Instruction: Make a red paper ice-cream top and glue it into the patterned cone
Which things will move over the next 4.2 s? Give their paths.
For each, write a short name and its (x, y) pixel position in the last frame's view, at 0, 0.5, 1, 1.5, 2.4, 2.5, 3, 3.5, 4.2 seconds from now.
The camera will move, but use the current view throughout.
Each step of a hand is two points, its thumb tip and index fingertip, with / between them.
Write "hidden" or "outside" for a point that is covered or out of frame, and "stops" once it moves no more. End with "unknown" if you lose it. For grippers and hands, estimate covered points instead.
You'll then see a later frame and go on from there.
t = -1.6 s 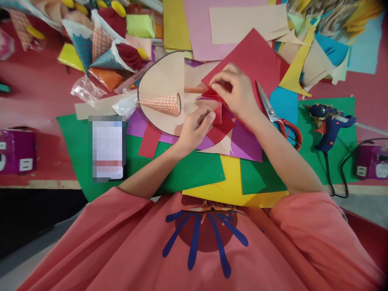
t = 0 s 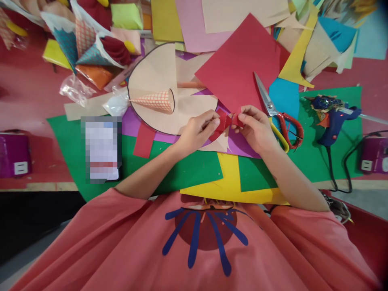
right hand: (236, 115)/(241, 113) (232, 120)/(237, 120) (232, 122)/(236, 125) (231, 122)/(236, 127) stops

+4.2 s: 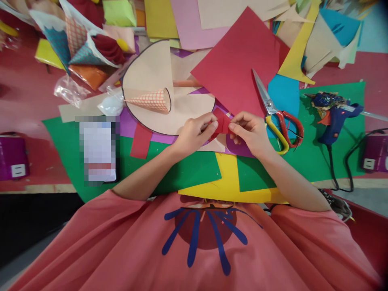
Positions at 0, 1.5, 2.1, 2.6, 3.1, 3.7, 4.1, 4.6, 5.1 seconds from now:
folded red paper piece: (220, 122) (220, 122) (221, 123) (221, 121) (219, 117) (223, 114) (223, 114) (221, 117) (219, 124)
folded red paper piece: (226, 124) (226, 124) (226, 124) (229, 124) (231, 121) (233, 119) (232, 119) (231, 122) (225, 128)
left hand: (218, 123)/(211, 131) (218, 124)/(212, 130) (217, 124)/(211, 131) (218, 121)/(211, 129) (217, 122)/(218, 105) (216, 122)/(221, 110) (215, 122)/(219, 112) (217, 124)/(215, 114) (222, 130)/(215, 121)
right hand: (226, 124)/(232, 128) (225, 123)/(233, 128) (226, 124)/(233, 128) (230, 120)/(232, 126) (233, 119)/(236, 122) (239, 118)/(235, 119) (237, 119)/(234, 119) (236, 121)/(232, 121) (231, 129)/(226, 128)

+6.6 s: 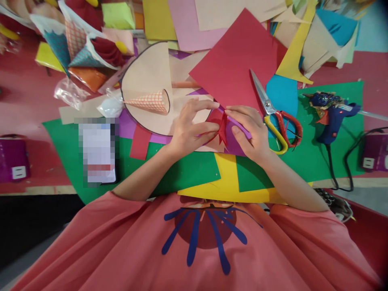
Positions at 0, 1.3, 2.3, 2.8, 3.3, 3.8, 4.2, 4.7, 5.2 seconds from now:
folded red paper piece: (220, 128) (219, 131) (219, 133) (220, 133) (220, 134) (221, 135) (222, 136) (221, 134) (220, 132)
folded red paper piece: (224, 129) (223, 134) (223, 136) (225, 136) (223, 137) (223, 138) (225, 138) (226, 136) (226, 133)
right hand: (233, 129)/(222, 112) (224, 135)/(222, 132) (223, 135)/(221, 130) (225, 135)/(222, 132) (223, 134)/(222, 137) (223, 133)/(221, 135) (225, 133)/(223, 135) (224, 133)/(222, 132) (225, 132)/(221, 131)

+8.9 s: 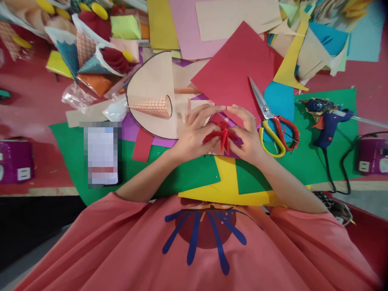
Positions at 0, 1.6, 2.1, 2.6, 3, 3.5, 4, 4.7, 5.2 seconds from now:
folded red paper piece: (221, 137) (221, 137) (230, 123) (235, 123) (235, 121) (234, 118) (230, 127) (225, 131) (224, 130)
orange marker pen: (186, 90) (186, 90) (193, 93) (200, 108) (205, 120) (205, 126) (199, 97) (218, 115) (218, 115)
beige oval paper with black outline: (153, 86) (153, 86) (151, 84) (157, 90) (163, 95) (167, 103) (172, 106) stops
orange checked paper cone: (156, 106) (156, 106) (148, 104) (150, 108) (151, 111) (152, 115) (155, 111) stops
left hand: (219, 134)/(218, 135) (217, 129)/(216, 130) (192, 108)/(195, 92) unknown
right hand: (224, 139)/(222, 134) (225, 134)/(222, 132) (233, 123)/(238, 118) (242, 115)/(236, 113) (242, 113)/(238, 110) (238, 118)/(246, 114) (233, 124)/(234, 116) (227, 128)/(232, 121) (235, 122)/(233, 110)

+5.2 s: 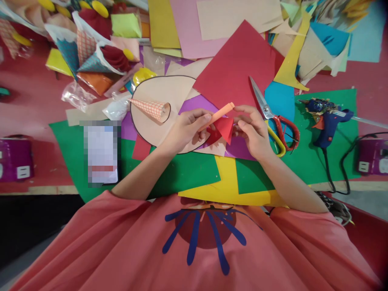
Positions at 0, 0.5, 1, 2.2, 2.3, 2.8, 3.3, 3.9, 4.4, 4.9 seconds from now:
folded red paper piece: (224, 129) (223, 132) (225, 131) (220, 127) (220, 127) (220, 133) (218, 140) (221, 134) stops
orange marker pen: (218, 115) (219, 117) (209, 112) stops
left hand: (213, 115)/(212, 122) (214, 115)/(213, 125) (205, 110)/(206, 103) (219, 133)/(224, 120) (219, 132)/(225, 116) (222, 132)/(224, 131) (219, 136)/(225, 137) (223, 129)/(220, 134) (224, 137)/(220, 137) (220, 130)/(220, 129)
right hand: (235, 122)/(233, 109) (226, 136)/(222, 132) (233, 130)/(223, 124) (222, 131)/(225, 138) (223, 131)/(225, 138) (225, 132)/(226, 138) (227, 131)/(225, 140) (226, 129)/(226, 138) (224, 131)/(226, 137) (229, 125)/(225, 130)

